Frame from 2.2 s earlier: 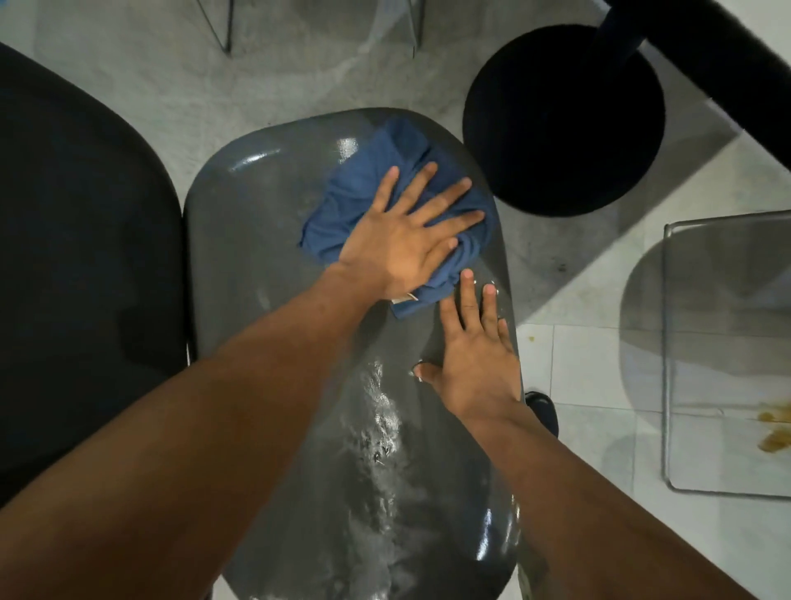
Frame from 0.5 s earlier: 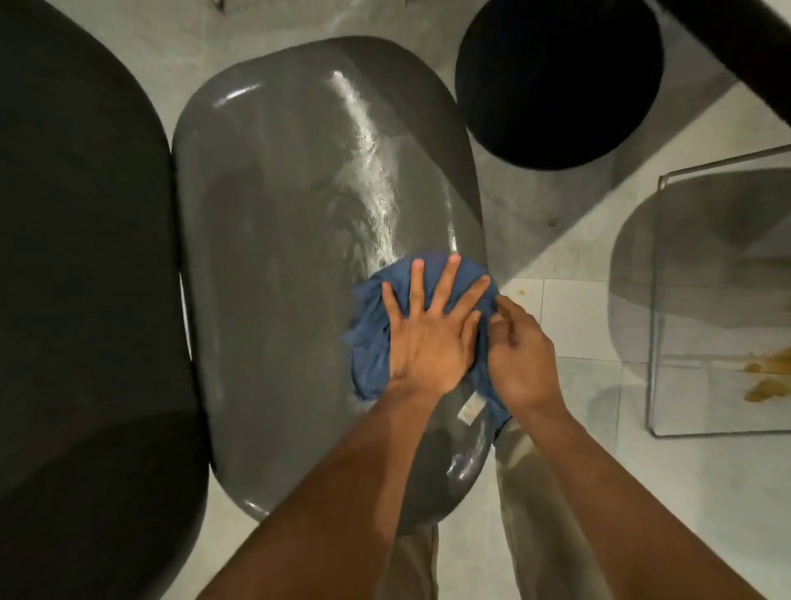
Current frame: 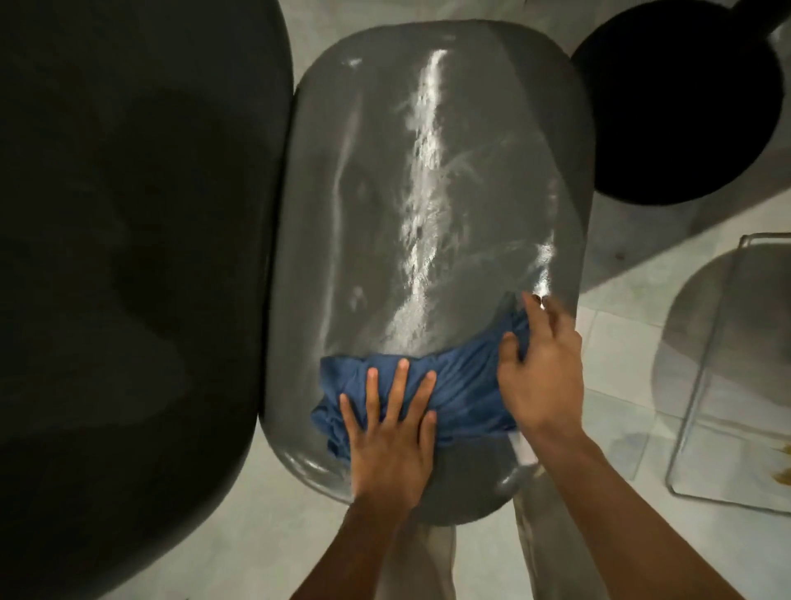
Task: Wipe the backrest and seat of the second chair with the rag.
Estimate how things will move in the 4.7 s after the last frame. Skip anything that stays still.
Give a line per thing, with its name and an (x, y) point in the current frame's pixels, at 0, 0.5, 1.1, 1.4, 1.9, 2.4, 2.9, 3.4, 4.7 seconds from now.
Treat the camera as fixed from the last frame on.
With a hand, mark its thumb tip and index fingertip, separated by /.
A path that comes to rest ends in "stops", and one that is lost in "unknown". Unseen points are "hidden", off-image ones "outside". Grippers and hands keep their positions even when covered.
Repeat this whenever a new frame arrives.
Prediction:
blue rag: (420, 393) (356, 269) (354, 287) (387, 171) (376, 255) (496, 271) (388, 243) (408, 418) (414, 250)
left hand: (426, 412)/(420, 371) (372, 238)/(365, 203) (374, 292)/(391, 258) (435, 164)/(426, 121) (412, 273)/(424, 237) (553, 306)/(565, 268) (425, 225)/(416, 185) (446, 451)/(457, 413) (464, 254)/(467, 215)
right hand: (511, 334)/(527, 293) (446, 320)/(506, 253) (445, 330)/(506, 251) (469, 313)/(511, 253) (500, 355)/(538, 313) (553, 363)/(572, 336) (551, 370)/(563, 348) (557, 362)/(565, 340) (468, 348)/(512, 298)

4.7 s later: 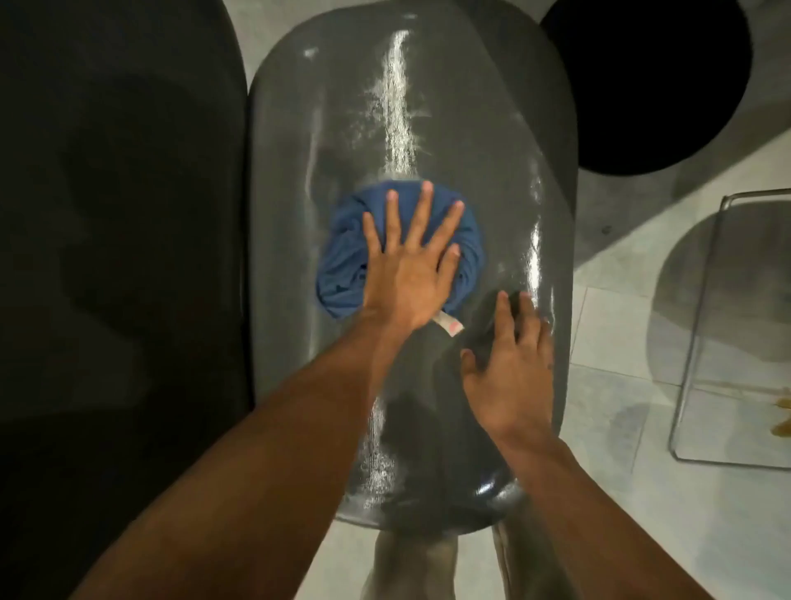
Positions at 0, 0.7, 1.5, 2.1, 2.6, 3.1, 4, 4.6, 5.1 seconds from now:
blue rag: (398, 250) (423, 126) (472, 154) (508, 238) (479, 240) (422, 335) (460, 434) (422, 331) (312, 330)
left hand: (451, 250)/(450, 207) (474, 121)/(483, 69) (514, 201)/(546, 176) (557, 292)/(580, 260) (538, 259)/(545, 209) (461, 343)/(464, 296) (504, 480)/(517, 437) (475, 347)/(478, 302) (342, 322)/(348, 287)
right hand: (466, 348)/(506, 291) (462, 271)/(529, 198) (508, 297)/(551, 234) (561, 336)/(561, 309) (582, 377)/(566, 353) (581, 379)/(565, 361) (566, 358)/(553, 363) (527, 357)/(563, 331) (423, 324)/(487, 252)

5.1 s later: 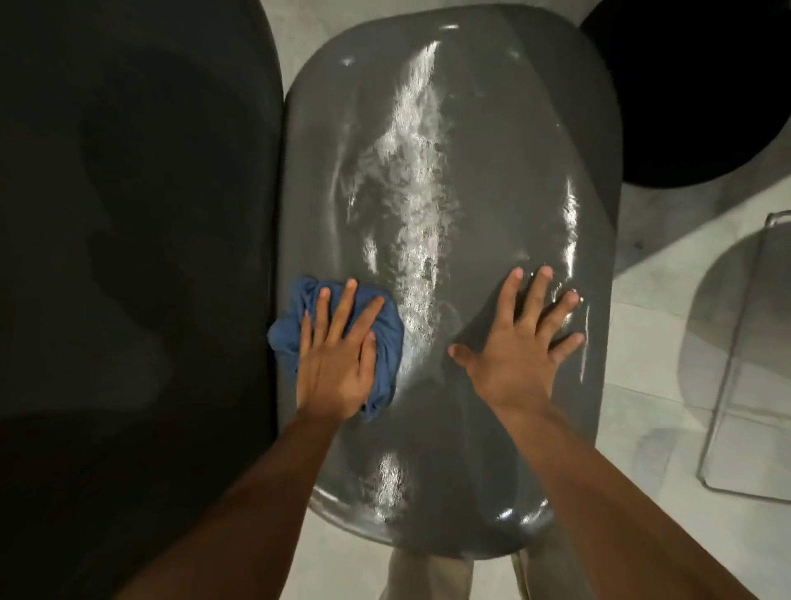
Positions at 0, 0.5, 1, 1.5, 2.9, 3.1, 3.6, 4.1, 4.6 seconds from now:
blue rag: (337, 341) (341, 185) (413, 128) (421, 166) (456, 441) (465, 503) hidden hidden hidden
left hand: (368, 335)/(375, 299) (359, 154)/(344, 111) (461, 109)/(457, 54) (451, 159)/(453, 114) (405, 442)/(402, 419) (409, 518)/(403, 488) unknown
right hand: (450, 340)/(521, 270) (447, 336)/(525, 267) (446, 333)/(521, 268) (450, 334)/(525, 267) (507, 451)/(506, 420) (527, 550)/(535, 526) unknown

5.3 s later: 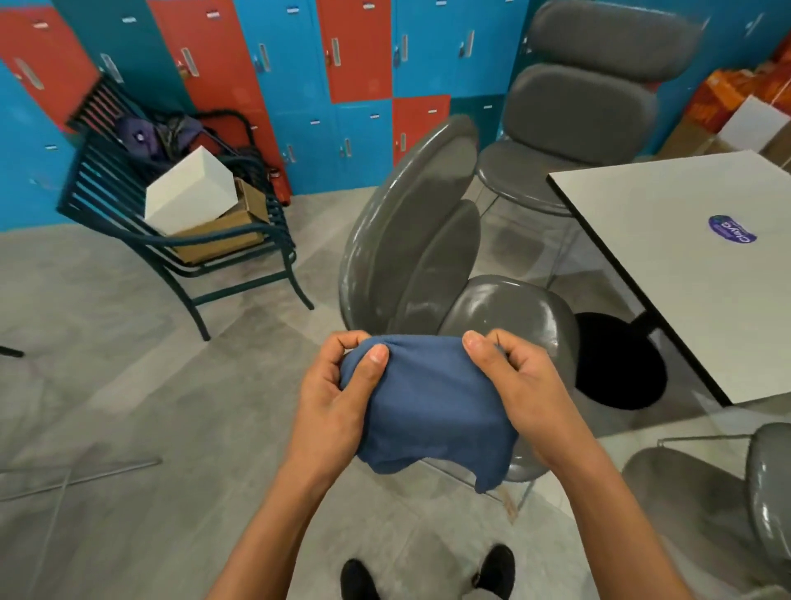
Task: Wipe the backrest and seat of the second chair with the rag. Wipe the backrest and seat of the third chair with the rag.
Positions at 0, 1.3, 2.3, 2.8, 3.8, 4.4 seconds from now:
blue rag: (430, 402) (300, 194) (334, 109) (401, 70) (481, 35) (529, 26)
left hand: (384, 347)/(385, 346) (273, 161)/(275, 158) (330, 83)/(330, 80) (396, 51)/(396, 49) (483, 23)/(484, 21) (532, 18)/(533, 16)
right hand: (469, 334)/(494, 375) (325, 152)/(331, 181) (364, 88)/(363, 113) (429, 48)/(426, 71) (503, 24)/(501, 30) (550, 16)/(550, 17)

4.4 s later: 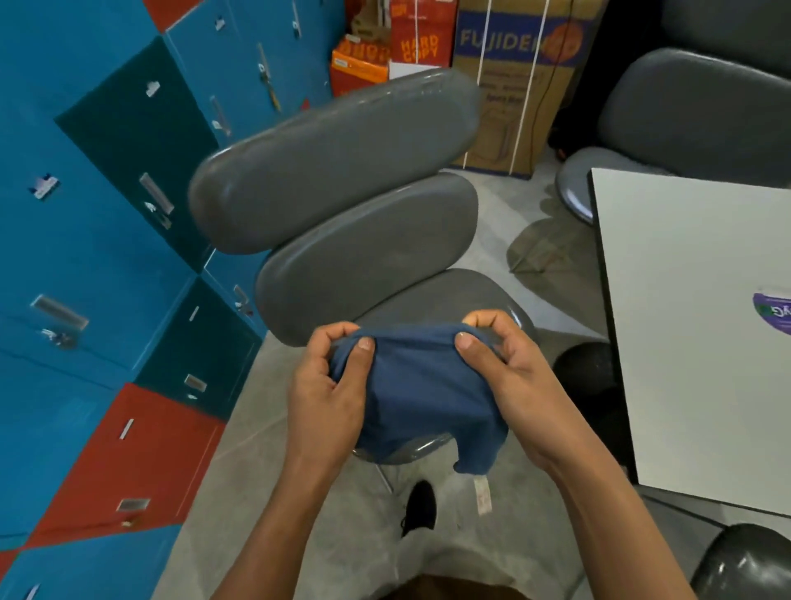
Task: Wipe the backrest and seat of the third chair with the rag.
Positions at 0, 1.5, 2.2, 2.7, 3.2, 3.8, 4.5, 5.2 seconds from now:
blue rag: (420, 390) (320, 222) (222, 178) (244, 173) (264, 166) (338, 129) (355, 102) (395, 101)
left hand: (365, 339)/(363, 334) (315, 175)/(313, 165) (208, 122)/(204, 108) (245, 125)/(250, 107) (257, 167)/(265, 121) (352, 119)/(362, 82) (319, 123)/(324, 103) (331, 132)/(315, 106)
right hand: (459, 333)/(457, 333) (345, 225)/(356, 226) (260, 171)/(264, 174) (293, 160)/(297, 158) (277, 176)/(304, 172) (326, 150)/(352, 147) (338, 87)/(346, 90) (378, 83)/(378, 87)

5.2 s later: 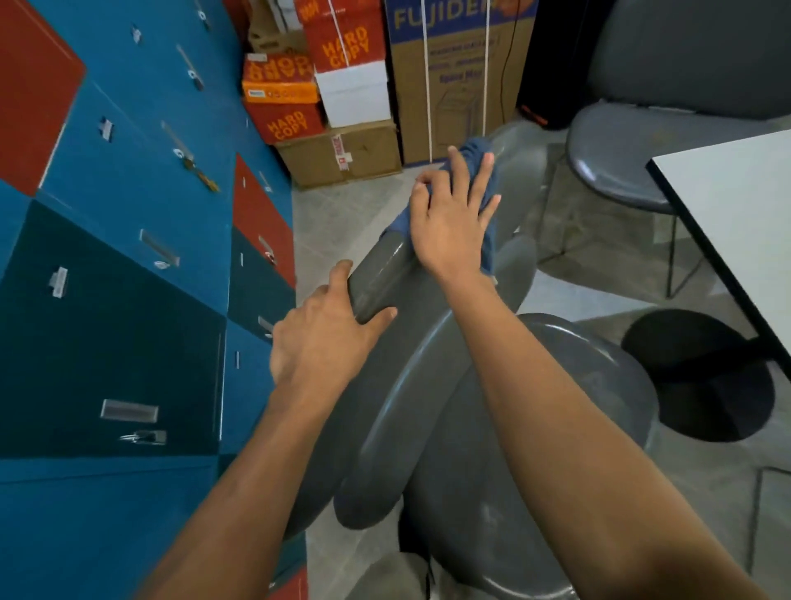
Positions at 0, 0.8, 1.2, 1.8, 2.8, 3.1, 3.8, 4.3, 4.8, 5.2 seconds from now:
blue rag: (455, 204) (474, 197) (501, 186) (513, 173) (481, 249) (501, 215) (482, 217) (462, 246) (455, 264) (456, 298)
left hand: (396, 304)/(344, 261) (393, 300)/(346, 276) (420, 274)/(365, 261) (430, 268)/(356, 259) (426, 267)/(352, 258) (426, 268)/(353, 256) (421, 268)/(350, 256) (422, 268)/(352, 258) (423, 269)/(354, 257) (374, 302)/(335, 281)
right hand: (423, 190)/(416, 187) (449, 163)/(450, 141) (481, 135)/(484, 113) (545, 124)/(542, 124) (488, 219)/(501, 225) (497, 188)/(498, 187) (460, 221)/(465, 225) (440, 252)/(451, 250) (444, 254)/(442, 258) (434, 278)/(450, 288)

